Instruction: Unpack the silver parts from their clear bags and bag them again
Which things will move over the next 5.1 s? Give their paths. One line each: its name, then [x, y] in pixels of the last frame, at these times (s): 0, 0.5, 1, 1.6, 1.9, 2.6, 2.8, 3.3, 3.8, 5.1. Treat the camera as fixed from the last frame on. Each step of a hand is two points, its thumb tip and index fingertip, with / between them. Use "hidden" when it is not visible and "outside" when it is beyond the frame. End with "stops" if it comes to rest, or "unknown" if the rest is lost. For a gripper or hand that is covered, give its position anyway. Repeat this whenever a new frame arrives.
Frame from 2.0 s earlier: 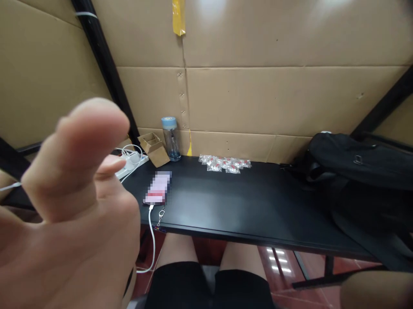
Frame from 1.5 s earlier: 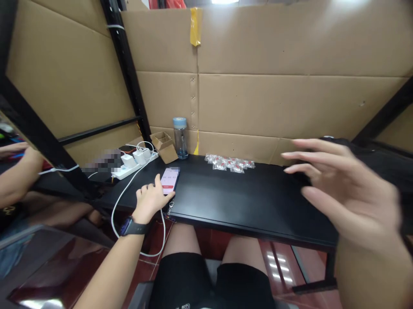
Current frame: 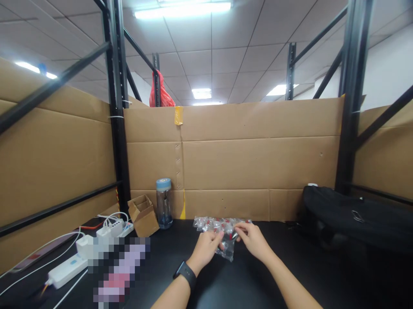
clear plastic bag: [226, 244] [248, 231] [229, 234] [182, 233] [182, 233] [182, 233] [182, 233] [182, 233] [182, 233] hidden
clear plastic bag: [211, 237] [211, 237] [211, 237] [211, 237] [211, 237] [224, 245] [238, 235] [239, 227] [209, 223] [181, 225]
round silver part with red center: [227, 239] [248, 227] [239, 245] stops
round silver part with red center: hidden hidden hidden hidden hidden [224, 246] [236, 233] [241, 260] stops
round silver part with red center: hidden hidden hidden hidden hidden hidden [239, 240] [253, 246] stops
left hand: [224, 236]/[224, 250] [225, 239]/[227, 232] [224, 230]/[219, 218] [182, 225]/[178, 216] [207, 237]/[209, 222] [224, 237]/[225, 238] [221, 229]/[223, 227] [220, 229]/[220, 223] [201, 227]/[198, 217] [194, 229]/[195, 222]
right hand: [237, 229]/[232, 233] [257, 213]/[255, 211] [240, 222]/[241, 219] [242, 232]/[238, 229] [248, 230]/[242, 225] [228, 239]/[226, 238] [242, 222]/[240, 224] [249, 214]/[248, 214] [236, 229]/[234, 221] [222, 241]/[220, 239]

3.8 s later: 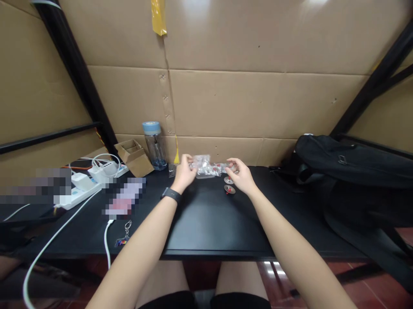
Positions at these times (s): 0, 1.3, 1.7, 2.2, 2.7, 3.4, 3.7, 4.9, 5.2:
clear plastic bag: [202, 165] [174, 165] [174, 165] [174, 165] [174, 165] [174, 165] [174, 165] hidden hidden
clear plastic bag: hidden [208, 175] [226, 171] [233, 167] [235, 169] [234, 171] [236, 165] [177, 162] [176, 163]
left hand: [195, 168]/[192, 159] [188, 169]/[189, 164] [209, 174]/[211, 171] [221, 191]/[225, 188] [215, 181]/[218, 182] [221, 186]/[226, 183] [222, 185]/[224, 181] [177, 167]/[176, 170] [193, 171]/[193, 163]
right hand: [227, 169]/[227, 163] [213, 178]/[211, 177] [229, 168]/[228, 175] [237, 163]/[236, 167] [241, 164]/[238, 166] [237, 166]/[236, 168] [242, 158]/[241, 160] [226, 171]/[224, 165] [228, 171]/[225, 164]

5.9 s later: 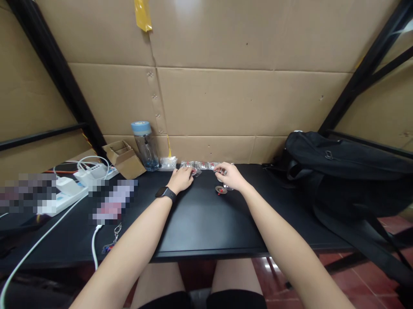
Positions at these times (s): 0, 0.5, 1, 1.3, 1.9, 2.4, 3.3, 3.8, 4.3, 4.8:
clear plastic bag: [195, 172] [205, 176] [222, 180] [224, 176] [209, 170] [209, 173] [168, 163] stops
clear plastic bag: [185, 165] [185, 165] [185, 165] [185, 165] [185, 165] [185, 165] [185, 165] [185, 165] [189, 168] [202, 175]
round silver part with red center: hidden hidden [227, 183] [226, 181] [231, 194] stops
left hand: [192, 177]/[194, 172] [204, 172]/[206, 172] [209, 176]/[210, 173] [211, 178]/[212, 176] [208, 172]/[200, 169] [206, 173]/[207, 163] [169, 165]/[168, 169] [192, 175]/[194, 166] [189, 174]/[191, 169] [196, 172]/[199, 172]
right hand: [218, 174]/[214, 171] [210, 175]/[210, 169] [222, 172]/[223, 172] [224, 167]/[227, 168] [214, 174]/[218, 160] [215, 176]/[212, 165] [224, 171]/[222, 164] [225, 170]/[222, 162] [225, 170]/[222, 163] [219, 175]/[216, 170]

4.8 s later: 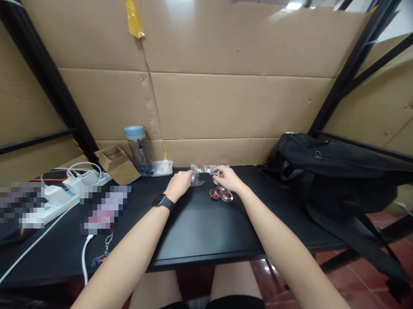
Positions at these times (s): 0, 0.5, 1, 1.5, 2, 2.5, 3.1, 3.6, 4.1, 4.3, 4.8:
clear plastic bag: [197, 179] [209, 176] [211, 170] [179, 159] [163, 166] stops
clear plastic bag: hidden hidden hidden hidden [222, 170] [219, 172] [210, 173] [212, 174] [208, 170] stops
round silver part with red center: [197, 179] [204, 189] stops
left hand: [192, 175]/[195, 175] [205, 177]/[205, 168] [209, 187]/[211, 174] [178, 168]/[183, 166] [169, 167]/[167, 175] [186, 168]/[186, 170] [203, 177]/[204, 171] [206, 181]/[205, 168] [203, 176]/[199, 164] [200, 173]/[197, 164] [205, 179]/[210, 178]
right hand: [215, 177]/[211, 173] [214, 171]/[215, 173] [214, 169]/[215, 163] [216, 168]/[217, 161] [226, 172]/[219, 169] [215, 177]/[215, 172] [211, 172]/[210, 174] [216, 165]/[213, 165] [212, 167]/[214, 160] [209, 174]/[212, 161] [211, 167]/[209, 167]

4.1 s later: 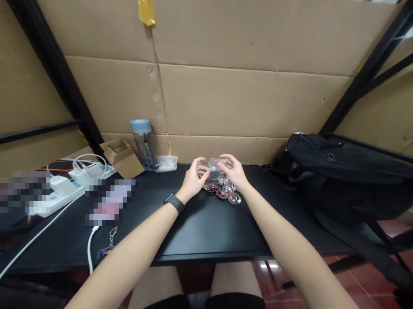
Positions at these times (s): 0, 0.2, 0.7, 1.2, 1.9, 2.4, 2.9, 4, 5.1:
clear plastic bag: [216, 168] [216, 168] [213, 168] [167, 161] stops
clear plastic bag: hidden hidden hidden [224, 167] [240, 169] [231, 168] [218, 175] [216, 169] [202, 163]
left hand: [209, 173]/[205, 161] [205, 171]/[203, 161] [210, 177]/[216, 177] [169, 165]/[170, 167] [175, 165]/[174, 169] [190, 164]/[191, 166] [213, 173]/[216, 175] [211, 177]/[213, 170] [202, 171]/[206, 173]
right hand: [219, 165]/[220, 158] [215, 172]/[218, 159] [217, 165]/[215, 165] [233, 167]/[228, 166] [240, 173]/[238, 170] [233, 165]/[235, 165] [219, 173]/[222, 171] [225, 162]/[224, 161] [218, 166]/[220, 159]

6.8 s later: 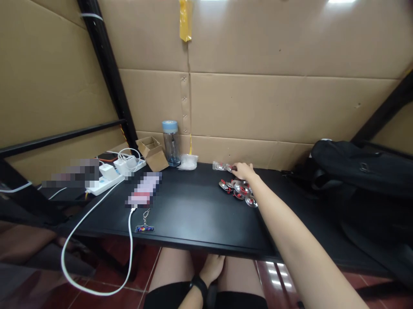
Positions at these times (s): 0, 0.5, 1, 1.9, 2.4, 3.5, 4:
clear plastic bag: [229, 168] [229, 169] [235, 169] [248, 164] [239, 165] [189, 161] [190, 160]
left hand: [225, 249]/[233, 255] outside [235, 169]/[238, 171] [231, 178]/[238, 169] [235, 174]/[240, 173] [189, 171]/[193, 164] [198, 171]/[195, 164]

